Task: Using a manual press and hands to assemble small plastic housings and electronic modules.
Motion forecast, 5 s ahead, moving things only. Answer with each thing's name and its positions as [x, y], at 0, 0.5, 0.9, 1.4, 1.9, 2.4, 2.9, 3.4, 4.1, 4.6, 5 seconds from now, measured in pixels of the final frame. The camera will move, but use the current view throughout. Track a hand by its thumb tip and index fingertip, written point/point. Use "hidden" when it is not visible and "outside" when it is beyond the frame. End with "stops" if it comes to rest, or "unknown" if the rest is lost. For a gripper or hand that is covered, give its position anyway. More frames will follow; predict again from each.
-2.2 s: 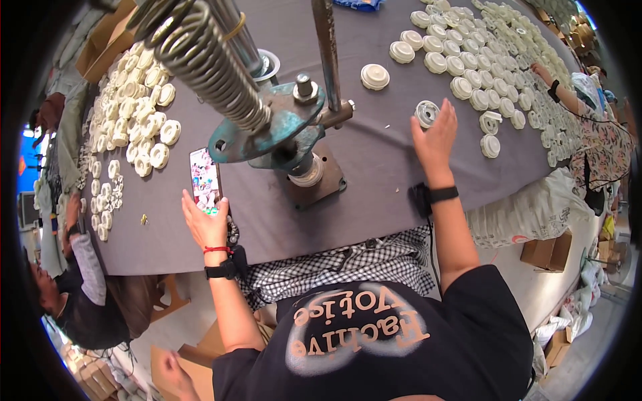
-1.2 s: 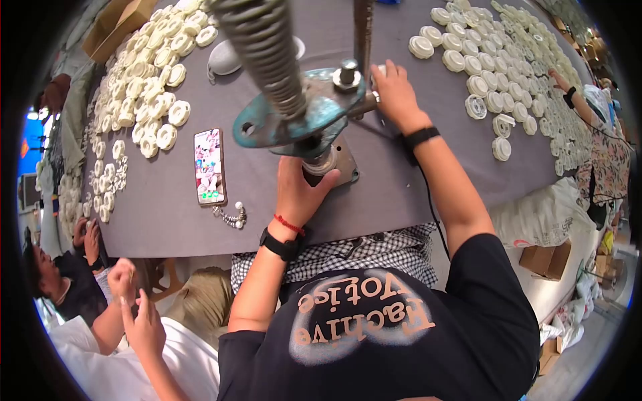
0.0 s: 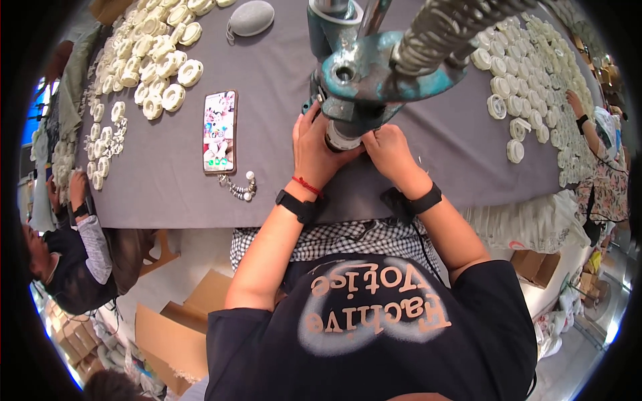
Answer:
metal press lever with red knob: hidden [429, 21] [413, 141] [504, 90] outside outside outside outside hidden hidden hidden
open white housing with metal insert: [497, 106] [497, 106] [497, 106] [497, 106] [497, 106] [462, 115] stops
round white plastic housing: [343, 138] [345, 131] [348, 131] [355, 131] [165, 85] hidden hidden hidden hidden hidden hidden
round white plastic housing: [519, 128] [519, 128] [519, 128] [519, 128] [519, 128] [519, 128] [514, 126] [385, 171] [349, 154] [343, 142] [342, 135]
left hand: [361, 146]/[341, 112] [360, 143]/[337, 105] [369, 145]/[323, 98] [366, 143]/[346, 98] [185, 78]/[149, 69] [333, 138]/[316, 109] [351, 137]/[330, 109] [345, 165]/[327, 137] [349, 166]/[333, 147] [358, 154]/[344, 114] [355, 148]/[333, 109]

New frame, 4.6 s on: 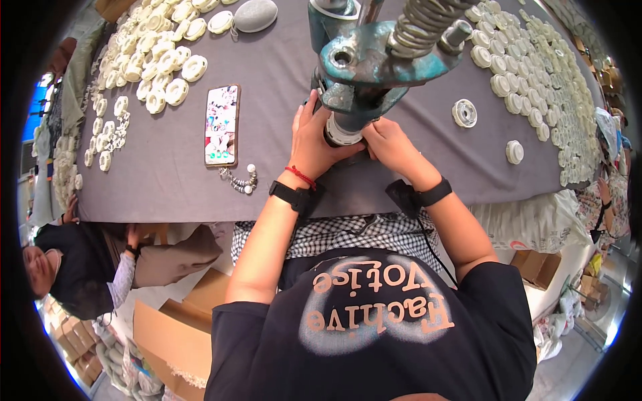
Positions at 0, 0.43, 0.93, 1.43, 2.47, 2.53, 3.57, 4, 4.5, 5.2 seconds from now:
metal press lever with red knob: hidden hidden [431, 146] [415, 128] [411, 124] [411, 125] [414, 129] [413, 127] [419, 117] [419, 119]
round white plastic housing: [344, 132] [342, 125] [355, 121] [352, 121] [347, 121] stops
left hand: [359, 145]/[345, 106] [356, 140]/[334, 100] [374, 142]/[346, 90] [371, 140]/[343, 96] [366, 134]/[340, 95] stops
right hand: [364, 116]/[355, 117] [515, 0]/outside [428, 187]/[428, 141] [406, 155]/[404, 126] [406, 161]/[405, 141] [406, 161]/[405, 141] [404, 161]/[402, 148] [403, 161]/[401, 148] [405, 152]/[403, 138] [407, 154]/[404, 139]

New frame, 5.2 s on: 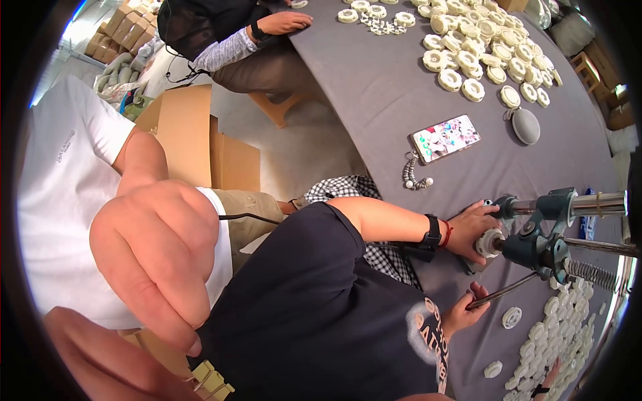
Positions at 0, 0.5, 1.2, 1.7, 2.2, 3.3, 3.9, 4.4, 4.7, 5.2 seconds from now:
metal press lever with red knob: [503, 291] [496, 292] [576, 313] [591, 248] [591, 248] hidden hidden [554, 323] [495, 280] [581, 245]
open white housing with metal insert: [512, 318] [512, 318] [512, 318] [512, 318] [512, 318] [512, 318] [512, 318] [512, 318] [512, 318] [514, 349]
round white plastic housing: [488, 243] [481, 242] [484, 248] [468, 59] hidden hidden hidden hidden hidden hidden
round white plastic housing: [493, 369] [493, 369] [493, 369] [493, 369] hidden [469, 244] [468, 238] [468, 240] [474, 237] [481, 233]
left hand: [479, 262]/[498, 230] [472, 260]/[494, 227] [475, 261]/[495, 231] [479, 82]/[473, 41] [446, 249]/[468, 223] [474, 262]/[495, 236] [470, 255]/[488, 228] [467, 254]/[490, 227] [468, 262]/[497, 221] [479, 243]/[502, 222]
right hand: [472, 295]/[481, 288] [463, 294]/[473, 288] [565, 351]/[586, 340] [488, 316]/[506, 319] [499, 351]/[505, 365] [503, 254]/[494, 239] [533, 266]/[529, 261] [543, 362]/[579, 323] [470, 284]/[505, 284] [539, 309]/[558, 295]

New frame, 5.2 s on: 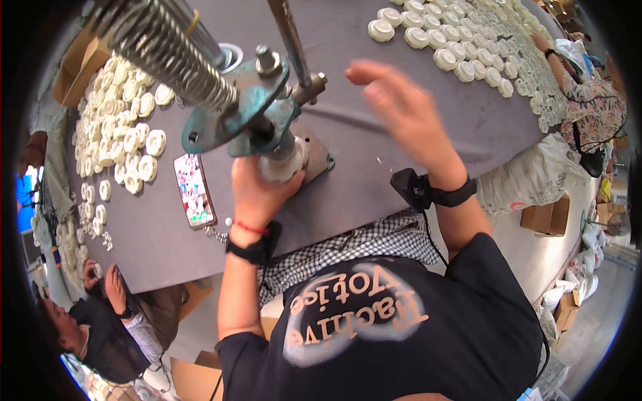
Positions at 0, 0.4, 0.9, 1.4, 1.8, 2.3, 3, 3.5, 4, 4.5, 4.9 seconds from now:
metal press lever with red knob: [288, 38] [288, 38] hidden hidden hidden hidden [373, 145] [372, 142] [367, 141] stops
open white housing with metal insert: [459, 97] [489, 97] stops
round white plastic housing: [445, 59] [445, 59] [343, 166] [292, 173] [282, 164] [289, 151] [287, 154] stops
left hand: [294, 169]/[269, 141] [206, 155]/[179, 142] [323, 206]/[297, 183] [319, 179]/[281, 156] [313, 163]/[286, 136] [309, 164]/[287, 128] [323, 165]/[280, 118] [320, 162]/[292, 124] stops
right hand: [382, 106]/[374, 61] [453, 79]/[457, 60] [352, 167]/[348, 150] [316, 131]/[308, 132] [301, 134]/[297, 142] unknown

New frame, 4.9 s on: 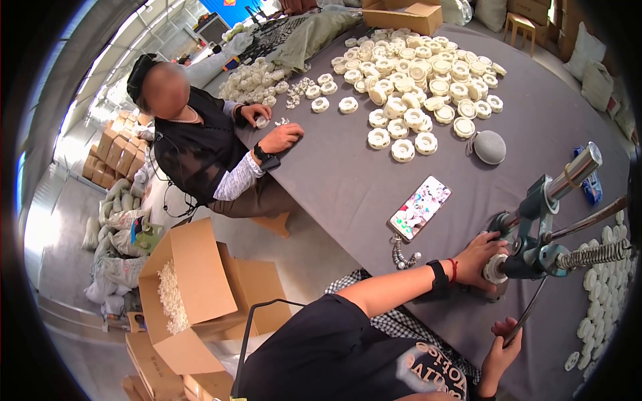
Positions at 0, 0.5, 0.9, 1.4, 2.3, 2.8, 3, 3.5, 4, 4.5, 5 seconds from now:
metal press lever with red knob: [526, 313] [527, 312] [527, 312] [528, 306] [529, 312] [527, 309] [527, 308] [523, 331] [529, 316] [596, 235] [596, 235]
round white plastic housing: [496, 268] [497, 268] [497, 268] [496, 266] [495, 267] [491, 270] [491, 266] [485, 278] [490, 274] [470, 245] hidden
right hand: [499, 339]/[508, 319] [500, 338]/[508, 318] [501, 338]/[510, 318] [500, 335]/[508, 315] [501, 340]/[507, 325] [496, 343]/[504, 326] [497, 344]/[503, 326] [493, 366]/[497, 354] [499, 350]/[524, 336] [563, 285]/[578, 268] [482, 320]/[490, 307]

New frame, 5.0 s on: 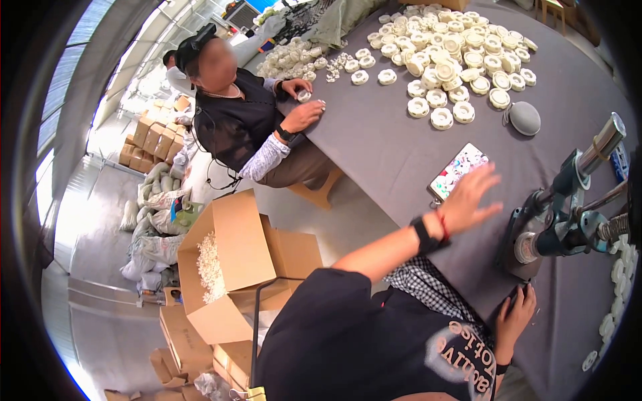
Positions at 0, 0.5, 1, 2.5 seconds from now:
left hand: [497, 210]/[495, 178] [468, 270]/[473, 256] [466, 268]/[472, 261] [466, 268]/[471, 261]

